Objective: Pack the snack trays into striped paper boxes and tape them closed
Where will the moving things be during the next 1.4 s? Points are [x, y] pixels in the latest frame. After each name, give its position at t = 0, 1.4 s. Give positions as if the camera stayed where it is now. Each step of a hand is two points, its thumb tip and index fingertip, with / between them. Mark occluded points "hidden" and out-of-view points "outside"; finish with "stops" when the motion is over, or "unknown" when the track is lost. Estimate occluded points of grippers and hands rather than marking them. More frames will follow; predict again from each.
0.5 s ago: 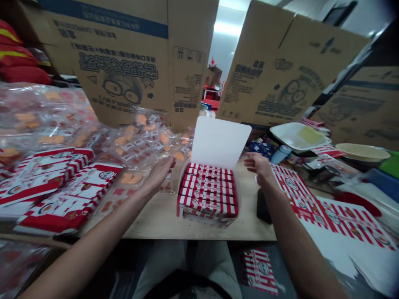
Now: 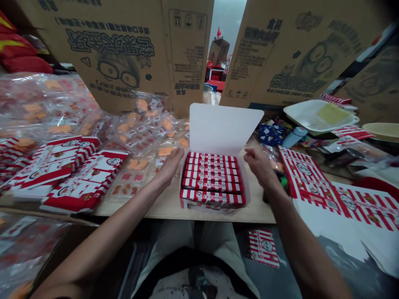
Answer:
left hand: [185, 149]/[188, 151] [205, 163]/[212, 155]
right hand: [241, 155]/[237, 153] [207, 181]/[206, 168]

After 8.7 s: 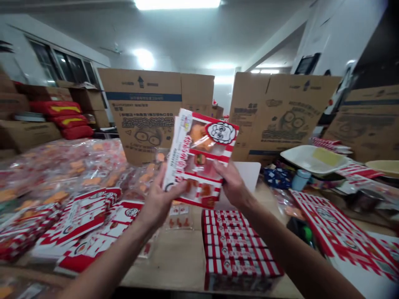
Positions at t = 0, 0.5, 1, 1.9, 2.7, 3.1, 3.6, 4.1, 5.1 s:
large red-and-white striped box with lid: [236, 241] [236, 241] [236, 241] [242, 237] [245, 241] [248, 243] [248, 240] [251, 242] [256, 242]
bunch of striped windowed snack packs: [201, 158] [229, 191] [234, 165] [234, 196] [236, 202] [235, 202] [235, 203] stops
left hand: [182, 179]/[178, 164] [216, 180]/[198, 166] unknown
right hand: [213, 163]/[211, 143] [235, 184]/[231, 161] [242, 164]/[236, 159] [239, 199]/[237, 190] [245, 207]/[240, 200] [243, 211]/[235, 195] [234, 205]/[219, 187] [237, 207]/[220, 188] [234, 212]/[221, 198]

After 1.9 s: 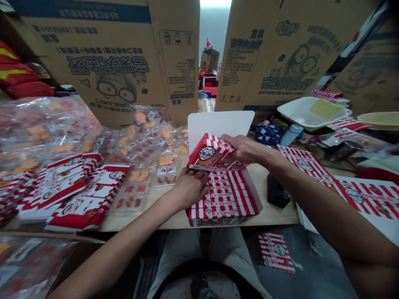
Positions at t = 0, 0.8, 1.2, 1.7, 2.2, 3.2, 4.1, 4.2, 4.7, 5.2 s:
large red-and-white striped box with lid: [223, 191] [225, 194] [228, 195] [228, 193] [231, 194] [236, 192] [241, 188] [241, 188] [241, 188] [233, 185]
bunch of striped windowed snack packs: [216, 154] [218, 161] [217, 161] [216, 162] [220, 161] [218, 164] [234, 162] [235, 163] [232, 168] [223, 165]
left hand: [210, 187]/[208, 181] [199, 179]/[196, 185] [203, 174]/[205, 159] [199, 175]/[204, 162] [200, 175]/[207, 166] [205, 147]/[210, 154] [223, 171]/[226, 159] [225, 178]/[227, 163] [224, 181]/[221, 179] [203, 186]/[200, 168]
right hand: [223, 157]/[222, 148] [229, 164]/[225, 158] [226, 169]/[219, 153] [217, 164]/[202, 146] [219, 166]/[203, 147] [215, 171]/[202, 157] [240, 170]/[228, 155] [247, 169]/[236, 154] [241, 180]/[235, 167] unknown

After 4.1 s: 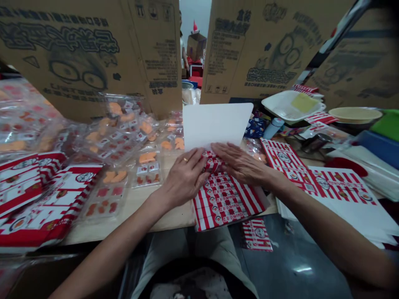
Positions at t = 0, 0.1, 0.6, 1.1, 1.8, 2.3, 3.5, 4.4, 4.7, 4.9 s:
large red-and-white striped box with lid: [224, 187] [224, 187] [224, 187] [216, 185] [199, 182] [200, 187] [196, 171] stops
bunch of striped windowed snack packs: [215, 162] [216, 162] [215, 166] [204, 165] [204, 165] hidden hidden hidden hidden hidden
left hand: [205, 171]/[209, 157] [207, 178]/[209, 161] [206, 181]/[204, 178] [184, 188]/[181, 168] [173, 171]/[177, 157] [173, 167]/[173, 173] [193, 190]/[196, 173] [180, 186]/[193, 175] [178, 185]/[191, 175] [175, 186]/[188, 176]
right hand: [223, 168]/[211, 153] [230, 166]/[220, 151] [225, 178]/[219, 163] unknown

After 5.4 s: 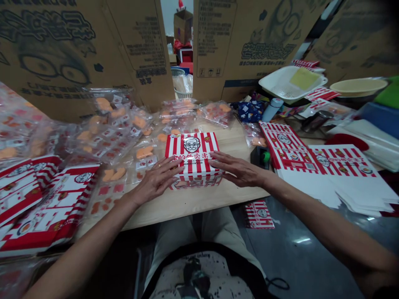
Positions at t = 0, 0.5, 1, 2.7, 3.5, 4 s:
large red-and-white striped box with lid: [194, 159] [195, 159] [193, 158] [200, 154] stops
left hand: [173, 178]/[184, 168] [176, 176]/[185, 167] [183, 180]/[191, 170] [199, 171]/[210, 164] [199, 173]/[203, 174] [206, 170]/[206, 169]
right hand: [223, 174]/[210, 162] [224, 174]/[211, 164] [222, 175]/[209, 165] [258, 174]/[259, 175] [206, 168]/[214, 154] [208, 171]/[216, 155]

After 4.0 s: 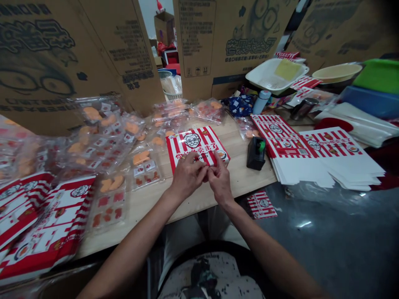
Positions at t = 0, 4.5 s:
large red-and-white striped box with lid: [197, 151] [69, 160]
left hand: [204, 167]/[205, 167] [65, 196]/[56, 179]
right hand: [206, 168]/[213, 151] [199, 187]/[196, 178]

